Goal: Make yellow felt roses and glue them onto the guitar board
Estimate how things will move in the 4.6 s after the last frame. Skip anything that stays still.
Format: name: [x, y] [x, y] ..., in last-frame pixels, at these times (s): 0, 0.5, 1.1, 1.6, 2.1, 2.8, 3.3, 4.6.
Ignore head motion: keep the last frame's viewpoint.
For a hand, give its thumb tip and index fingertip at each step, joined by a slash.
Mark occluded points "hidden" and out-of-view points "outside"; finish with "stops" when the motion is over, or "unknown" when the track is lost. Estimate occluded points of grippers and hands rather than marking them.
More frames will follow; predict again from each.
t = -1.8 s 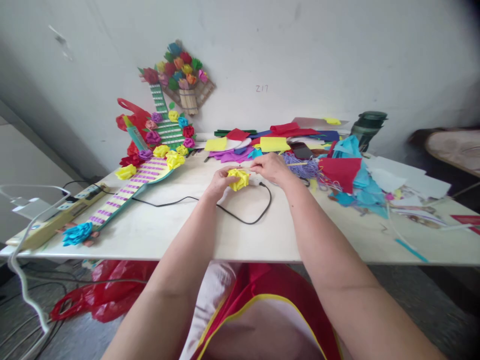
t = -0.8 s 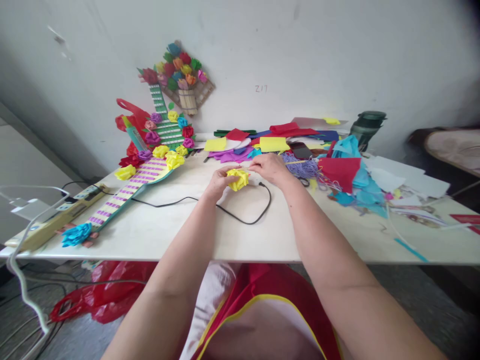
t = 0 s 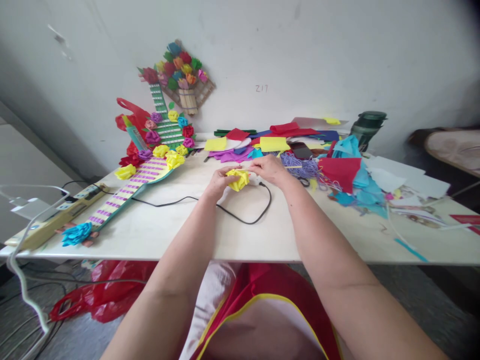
yellow felt rose: [239, 179] [236, 177] [230, 171] [236, 167] [235, 172] [226, 168] stops
left hand: [240, 178]/[240, 170] [238, 175]/[230, 169] [232, 170]/[227, 163] [237, 169]/[232, 161] [234, 173]/[232, 163] [223, 168]/[223, 164] stops
right hand: [249, 168]/[248, 171] [254, 167]/[251, 169] [249, 165]/[251, 172] [241, 171]/[244, 174] [244, 159]/[243, 160] [236, 177]/[238, 183] [235, 177]/[236, 181] [235, 179]/[233, 181]

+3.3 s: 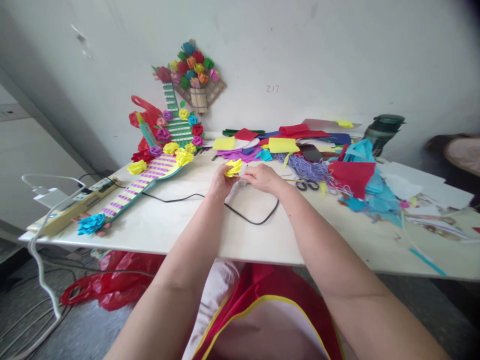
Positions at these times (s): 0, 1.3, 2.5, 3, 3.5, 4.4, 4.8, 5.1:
right hand: [243, 177]/[244, 181] [243, 179]/[241, 180] [242, 176]/[240, 176] [243, 178]/[241, 174] [242, 177]/[241, 175] [242, 178]/[232, 174] stops

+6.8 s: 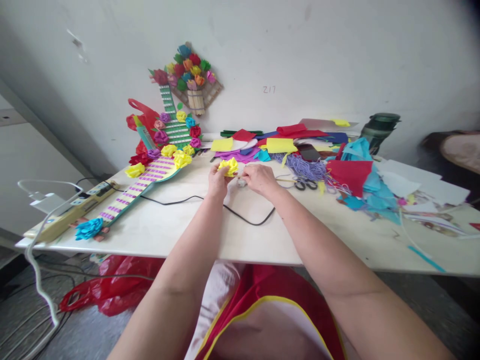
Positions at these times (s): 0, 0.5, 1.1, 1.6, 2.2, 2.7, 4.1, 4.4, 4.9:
thin wooden skewer: [241, 177] [251, 172] [253, 171] stops
left hand: [231, 165]/[222, 164] [228, 166]/[221, 164] [224, 169]/[228, 163] [227, 170]/[231, 163] stops
right hand: [244, 176]/[242, 178] [250, 174]/[249, 176] [253, 174]/[256, 178] [251, 176]/[254, 180] [250, 178]/[252, 181] [250, 179]/[252, 182] [255, 177]/[252, 179] [255, 177]/[252, 178] [251, 176]/[250, 178]

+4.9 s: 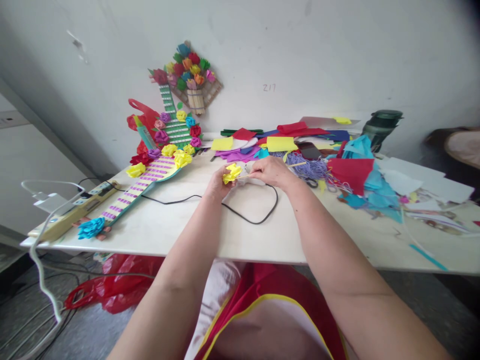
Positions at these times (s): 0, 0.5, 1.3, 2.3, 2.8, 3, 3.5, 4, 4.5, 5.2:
yellow felt rose: [233, 174] [233, 173] [234, 172] [234, 172] [236, 170] [237, 169] stops

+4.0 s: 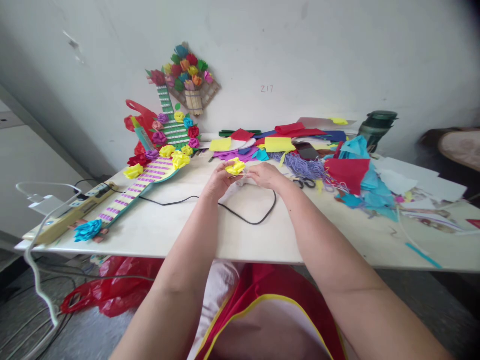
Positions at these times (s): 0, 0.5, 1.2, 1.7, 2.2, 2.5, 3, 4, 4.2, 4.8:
thin wooden skewer: hidden hidden hidden hidden hidden hidden [251, 176] [258, 175] [264, 171] [278, 179]
left hand: [232, 176]/[233, 164] [234, 174]/[233, 167] [236, 174]/[235, 168] [235, 176]/[232, 154] [232, 172]/[232, 160] [232, 172]/[233, 164] [231, 171]/[229, 166] [228, 170]/[226, 164] [230, 170]/[228, 162] [232, 170]/[230, 164]
right hand: [248, 174]/[248, 178] [248, 175]/[248, 178] [248, 176]/[249, 181] [248, 178]/[249, 184] [250, 179]/[249, 185] [248, 179]/[248, 185] [247, 180]/[246, 186] [255, 179]/[260, 184] [258, 174]/[260, 178] [268, 175]/[268, 177]

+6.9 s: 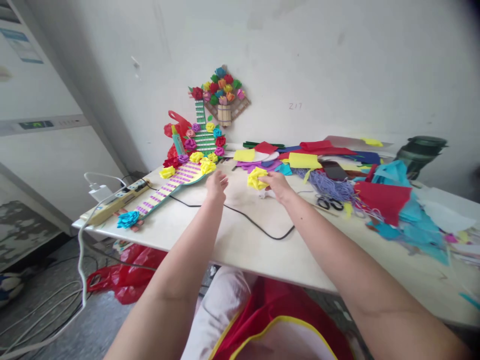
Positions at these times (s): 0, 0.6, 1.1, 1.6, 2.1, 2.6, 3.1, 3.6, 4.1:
yellow felt rose: [257, 179] [237, 192] stops
white hot glue gun: [265, 192] [265, 192] [265, 192] [264, 189] [266, 191] [263, 186] [260, 179] [258, 181] hidden
striped guitar-shaped board with roses: [178, 180] [177, 180] [178, 178] [196, 166] [200, 167] [201, 166] [203, 165] [208, 165] [211, 164]
left hand: [221, 171]/[220, 172] [192, 178]/[188, 178] [193, 177]/[183, 177] [209, 168]/[201, 165] [217, 169]/[205, 166] [220, 171]/[210, 168] [220, 173]/[211, 168] [225, 172]/[216, 170] [228, 174]/[220, 173]
right hand: [259, 179]/[260, 178] [237, 193]/[237, 192] [244, 187]/[244, 184] [278, 195]/[275, 189] [273, 194]/[273, 191] unknown

